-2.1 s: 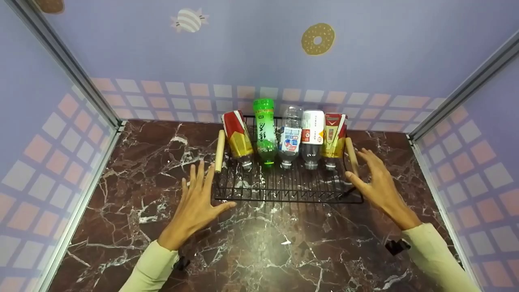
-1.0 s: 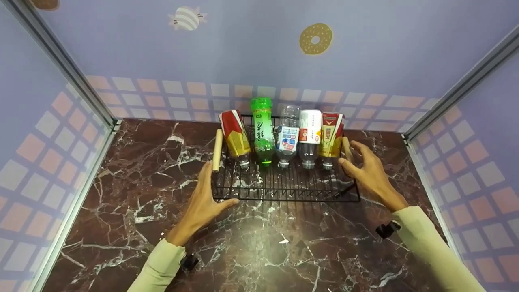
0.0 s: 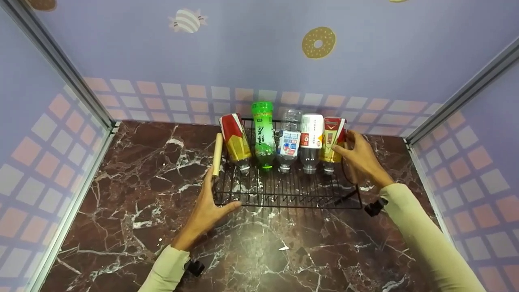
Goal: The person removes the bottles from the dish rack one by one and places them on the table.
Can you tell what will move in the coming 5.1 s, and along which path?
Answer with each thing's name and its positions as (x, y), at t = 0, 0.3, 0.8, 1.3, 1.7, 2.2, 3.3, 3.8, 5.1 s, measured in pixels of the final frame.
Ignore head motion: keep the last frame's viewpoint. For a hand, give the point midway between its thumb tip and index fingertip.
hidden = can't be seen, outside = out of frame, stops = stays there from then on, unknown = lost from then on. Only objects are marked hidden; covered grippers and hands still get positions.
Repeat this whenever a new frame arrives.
red and gold labeled bottle: (332, 143) (332, 143) (332, 143) (332, 143) (334, 144) (338, 145) (323, 173) (309, 191) (291, 214)
right hand: (336, 135) (335, 132) (334, 130) (332, 131) (335, 132) (342, 133) (323, 159) (310, 178) (289, 205)

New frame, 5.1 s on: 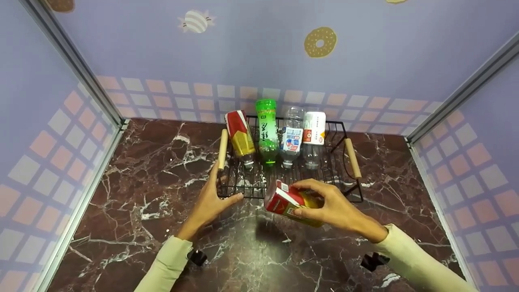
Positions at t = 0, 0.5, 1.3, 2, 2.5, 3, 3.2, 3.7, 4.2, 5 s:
red and gold labeled bottle: (294, 204) (293, 206) (292, 211) (289, 214) (288, 215) (287, 218) (287, 220) (284, 222) (281, 220) (266, 209)
left hand: (228, 174) (227, 178) (252, 195) (269, 206) (274, 209) (279, 213) (281, 218) (283, 223) (278, 221) (257, 207)
right hand: (291, 197) (290, 199) (286, 203) (282, 208) (281, 213) (279, 217) (278, 219) (277, 222) (280, 219) (292, 206)

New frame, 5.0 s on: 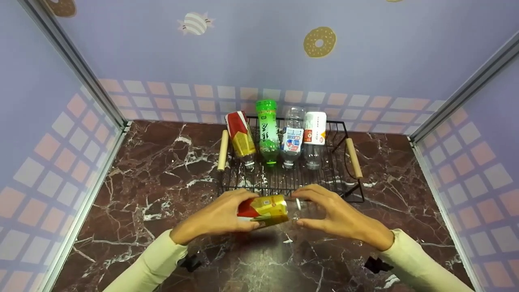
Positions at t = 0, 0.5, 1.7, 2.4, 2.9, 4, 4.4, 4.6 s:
red and gold labeled bottle: (266, 209) (242, 187) (197, 158) (196, 155) (198, 149) (202, 142) stops
left hand: (257, 208) (234, 191) (195, 162) (195, 158) (197, 152) (201, 145) (197, 145) (191, 150)
right hand: (292, 206) (299, 197) (308, 187) (309, 187) (309, 187) (311, 184) stops

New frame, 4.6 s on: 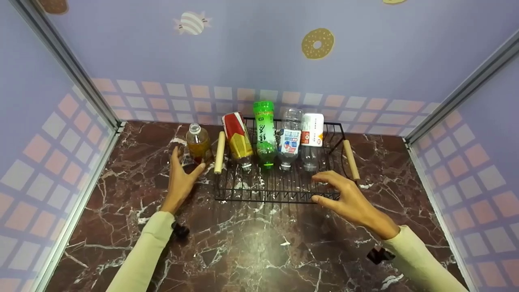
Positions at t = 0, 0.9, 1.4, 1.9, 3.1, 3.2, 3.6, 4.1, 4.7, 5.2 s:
left hand: (187, 151) (193, 173) (206, 180) (219, 180) (223, 175) stops
right hand: (310, 185) (312, 181) (313, 179) (313, 178) (316, 165) (315, 160) (315, 149) (318, 137) (316, 135) (313, 134)

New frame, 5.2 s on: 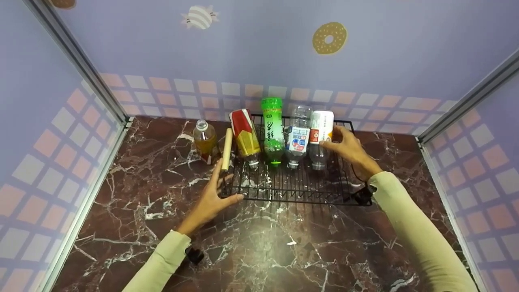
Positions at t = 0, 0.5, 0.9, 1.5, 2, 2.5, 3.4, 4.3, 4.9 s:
clear bottle with white and orange label: (320, 139) (320, 139) (323, 138) (330, 140) (331, 148) (333, 163) (324, 179) (311, 191) (303, 197)
right hand: (322, 132) (321, 137) (322, 138) (328, 141) (329, 148) (330, 160) (324, 177) (313, 190) (306, 195)

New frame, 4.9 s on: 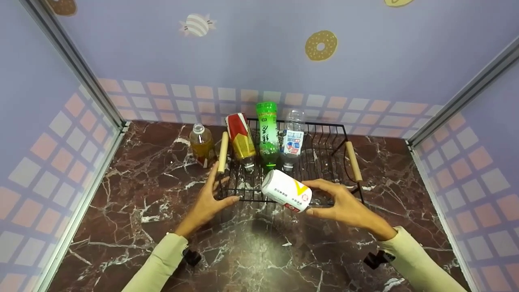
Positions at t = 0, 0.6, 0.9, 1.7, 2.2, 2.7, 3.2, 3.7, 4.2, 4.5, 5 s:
clear bottle with white and orange label: (298, 197) (294, 201) (294, 202) (293, 206) (291, 207) (290, 208) (290, 210) (289, 214) (287, 217) (286, 220) (283, 222)
right hand: (301, 196) (298, 198) (298, 199) (297, 202) (295, 204) (294, 204) (295, 206) (292, 210) (291, 214) (291, 216) (289, 219)

